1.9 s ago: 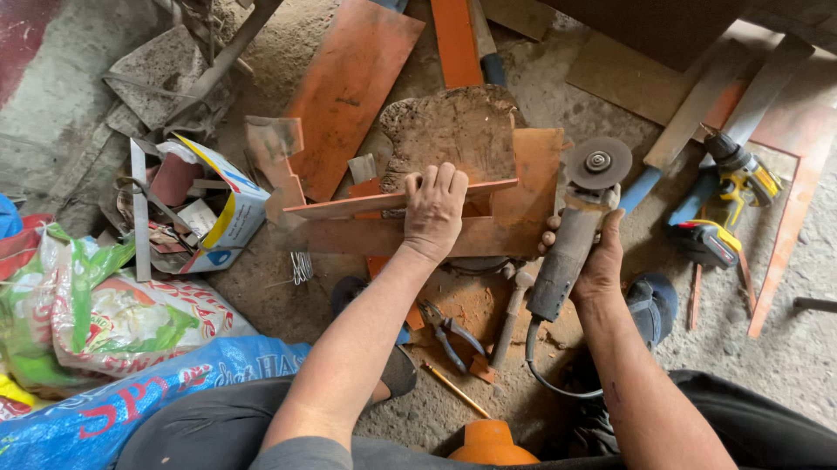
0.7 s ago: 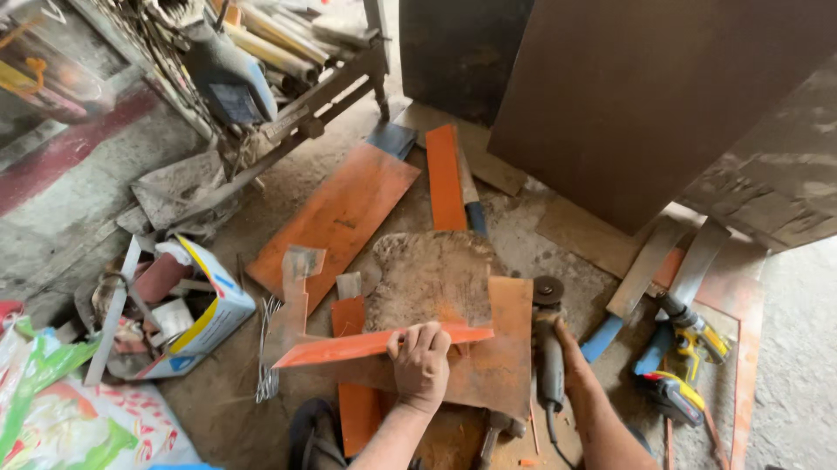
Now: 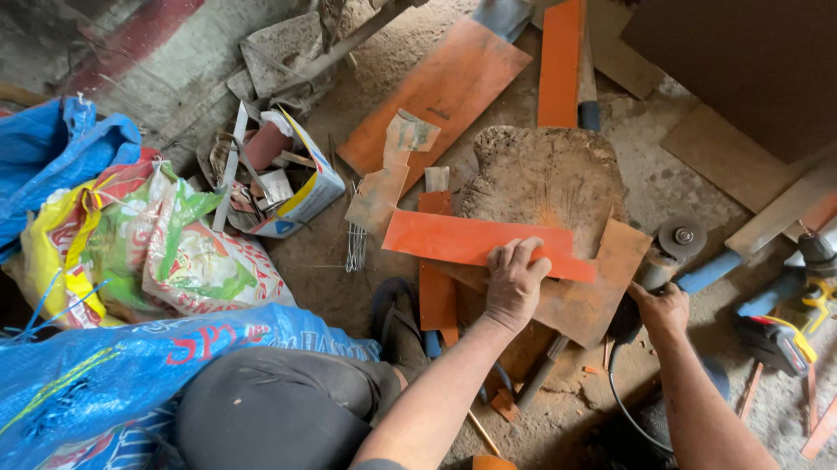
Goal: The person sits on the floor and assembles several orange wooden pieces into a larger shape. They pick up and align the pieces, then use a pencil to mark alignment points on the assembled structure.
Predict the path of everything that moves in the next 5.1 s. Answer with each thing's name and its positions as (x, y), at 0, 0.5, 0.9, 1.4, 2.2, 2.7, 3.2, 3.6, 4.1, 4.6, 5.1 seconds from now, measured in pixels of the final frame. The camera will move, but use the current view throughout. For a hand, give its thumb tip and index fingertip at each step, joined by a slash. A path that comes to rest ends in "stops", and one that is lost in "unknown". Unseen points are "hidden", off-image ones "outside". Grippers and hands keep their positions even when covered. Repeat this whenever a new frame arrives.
angle grinder: (654, 272) (653, 293) stops
plain notched orange panel: (481, 243) (492, 218) (474, 179) (420, 273) (464, 293) (471, 289) (475, 282) (489, 290) (497, 297) (507, 296) (509, 276)
large L-shaped orange sheet offcut: (547, 300) (547, 300) (530, 318) (539, 312) (674, 216) (830, 187) outside outside outside outside outside
left hand: (544, 270)/(545, 267) (562, 209)/(563, 216) (458, 81)/(442, 94) (384, 198)/(385, 197) (442, 224)/(445, 223) (454, 224)/(456, 219) (462, 223)/(464, 218) (480, 232)/(482, 231) (491, 238)/(495, 232) (495, 235)/(498, 226) (478, 226)/(479, 210)
right hand: (631, 284)/(652, 289) (614, 286)/(628, 289) (598, 306)/(597, 300) (627, 308)/(632, 294) (789, 275)/(812, 266) outside outside outside outside outside (612, 328)/(610, 312)

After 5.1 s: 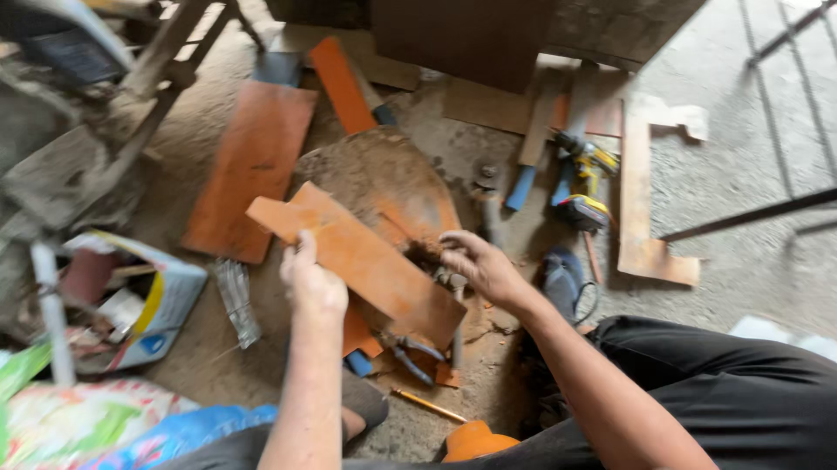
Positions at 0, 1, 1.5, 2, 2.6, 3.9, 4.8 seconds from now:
plain notched orange panel: (360, 258) (389, 254) (411, 236) (365, 241) (483, 193) (383, 240) (377, 279)
left hand: (306, 231)/(303, 218) (328, 295)/(324, 295) (340, 286)/(341, 288) (341, 280)/(348, 279) (353, 278)/(364, 280) (377, 280)/(370, 276) (321, 271)/(334, 261)
right hand: (452, 251)/(448, 240) (428, 294)/(424, 286) (452, 275)/(449, 267) (428, 288)/(421, 283) (502, 237)/(501, 248) (439, 286)/(438, 283) (434, 298)/(430, 291)

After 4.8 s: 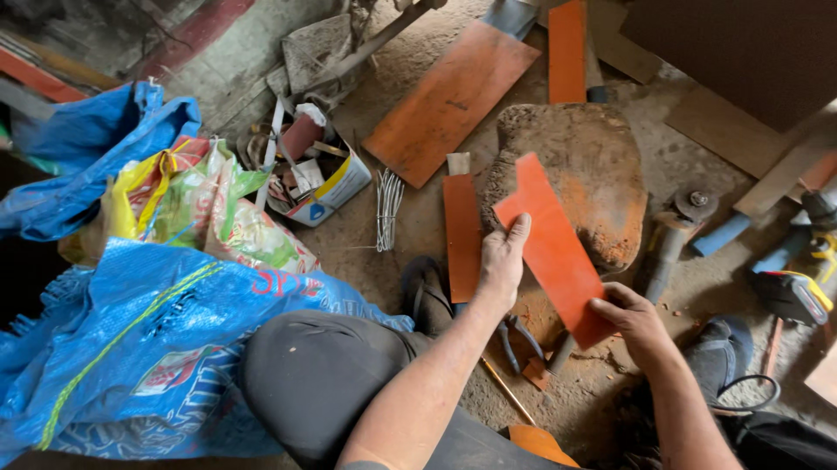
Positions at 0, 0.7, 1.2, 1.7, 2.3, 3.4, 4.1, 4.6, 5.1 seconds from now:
plain notched orange panel: (555, 252) (579, 267) (566, 234) (413, 129) (434, 128) (517, 170) (531, 176) (523, 149) (537, 192)
notched orange panel with pins: (462, 238) (462, 238) (462, 238) (462, 238) hidden (649, 175) (610, 184) (593, 176) (661, 187)
left hand: (522, 217)/(531, 215) (507, 224)/(496, 216) (540, 235)/(527, 233) (405, 155)/(433, 130) (414, 161)/(467, 127) (482, 169)/(541, 155) (529, 201)/(589, 197) (534, 205)/(592, 196) (509, 187)/(555, 181)
right hand: (593, 300)/(588, 292) (629, 289)/(634, 291) (648, 258)/(661, 239) (487, 290)/(509, 269) (472, 263)/(491, 241) (666, 262)/(652, 245) (584, 283)/(596, 265) (571, 298)/(583, 264) (662, 268)/(658, 249)

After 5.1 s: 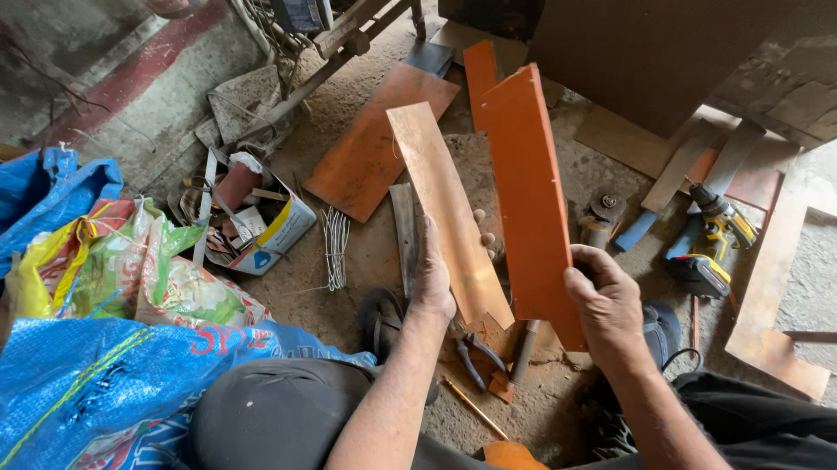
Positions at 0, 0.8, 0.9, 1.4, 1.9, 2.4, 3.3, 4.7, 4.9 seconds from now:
plain notched orange panel: (449, 215) (442, 183) (440, 185) (442, 192) (445, 198) (421, 187) (394, 97) (437, 229) (432, 232)
notched orange panel with pins: (531, 202) (484, 212) (484, 217) (480, 212) (478, 207) (454, 210) (447, 214) (454, 207) hidden
left hand: (421, 215)/(465, 202) (443, 222)/(507, 220) (440, 222)/(504, 218) (441, 222)/(509, 221) (444, 223)/(512, 227) (426, 223)/(494, 218) (404, 215)/(482, 200) (432, 219)/(454, 200) (428, 222)/(436, 196)
right hand: (567, 268)/(561, 251) (530, 289)/(524, 272) (528, 288)/(523, 270) (522, 289)/(527, 263) (512, 292)/(522, 260) (495, 339)/(490, 274) (497, 337)/(514, 269) (487, 329)/(487, 319) (487, 327)/(506, 298)

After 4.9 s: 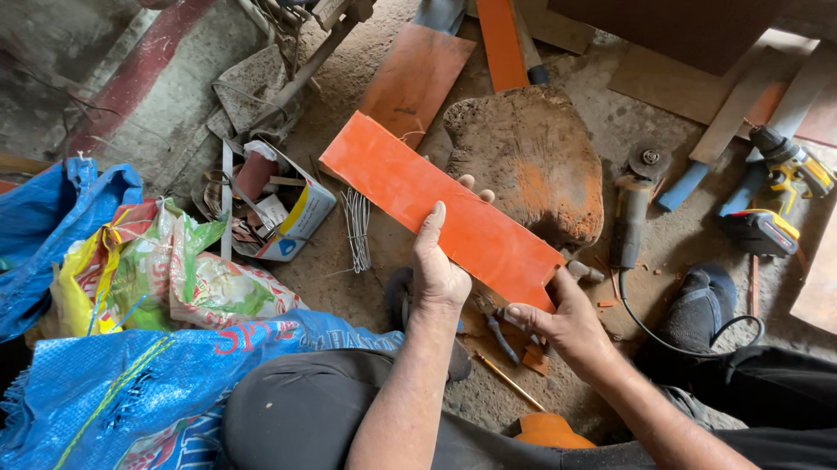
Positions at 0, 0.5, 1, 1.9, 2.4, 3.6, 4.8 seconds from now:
plain notched orange panel: (445, 215) (435, 218) (437, 217) (438, 228) (458, 230) hidden hidden
notched orange panel with pins: hidden hidden hidden hidden (464, 224) (438, 220) (432, 210)
left hand: (437, 207)/(445, 177) (424, 207)/(427, 176) (424, 206)/(423, 168) (434, 232)/(434, 187) (416, 212)/(454, 193) (369, 206)/(426, 169) (372, 208)/(432, 169)
right hand: (511, 310)/(530, 277) (525, 303)/(550, 278) (530, 303)/(555, 278) (542, 304)/(527, 291) (526, 318)/(521, 276) (536, 316)/(542, 278) (547, 303)/(540, 284)

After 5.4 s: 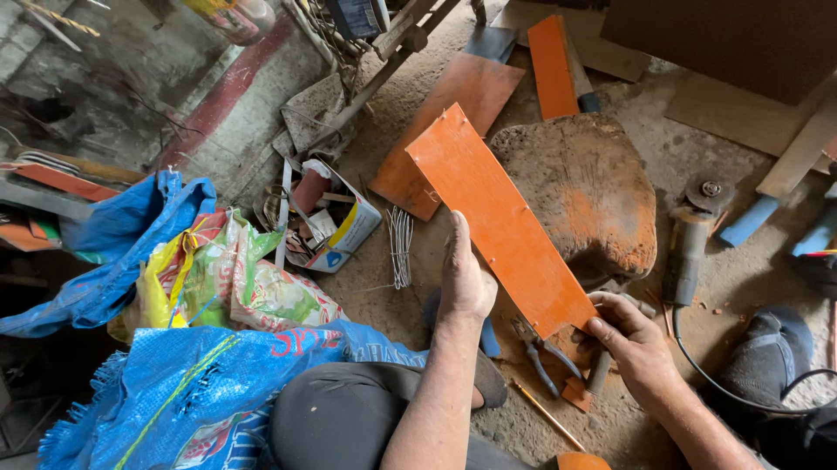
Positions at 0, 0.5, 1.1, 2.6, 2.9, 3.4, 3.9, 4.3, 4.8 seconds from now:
notched orange panel with pins: (500, 225) (512, 245) (513, 229) (494, 226) (499, 240) (497, 221) (495, 217) (496, 200) (490, 197)
left hand: (452, 219)/(474, 194) (479, 216)/(488, 200) (531, 243)/(558, 242) (498, 232)/(517, 219) (515, 237)/(528, 231) (517, 235)/(524, 212) (522, 237)/(519, 206) (532, 242)/(535, 222) (535, 241)/(543, 211)
right hand: (593, 322)/(585, 301) (596, 318)/(588, 305) (588, 307)/(570, 302) (579, 318)/(580, 291) (593, 297)/(584, 290) (590, 305)/(586, 291) (595, 302)/(590, 283) (604, 302)/(598, 284) (602, 302)/(598, 283)

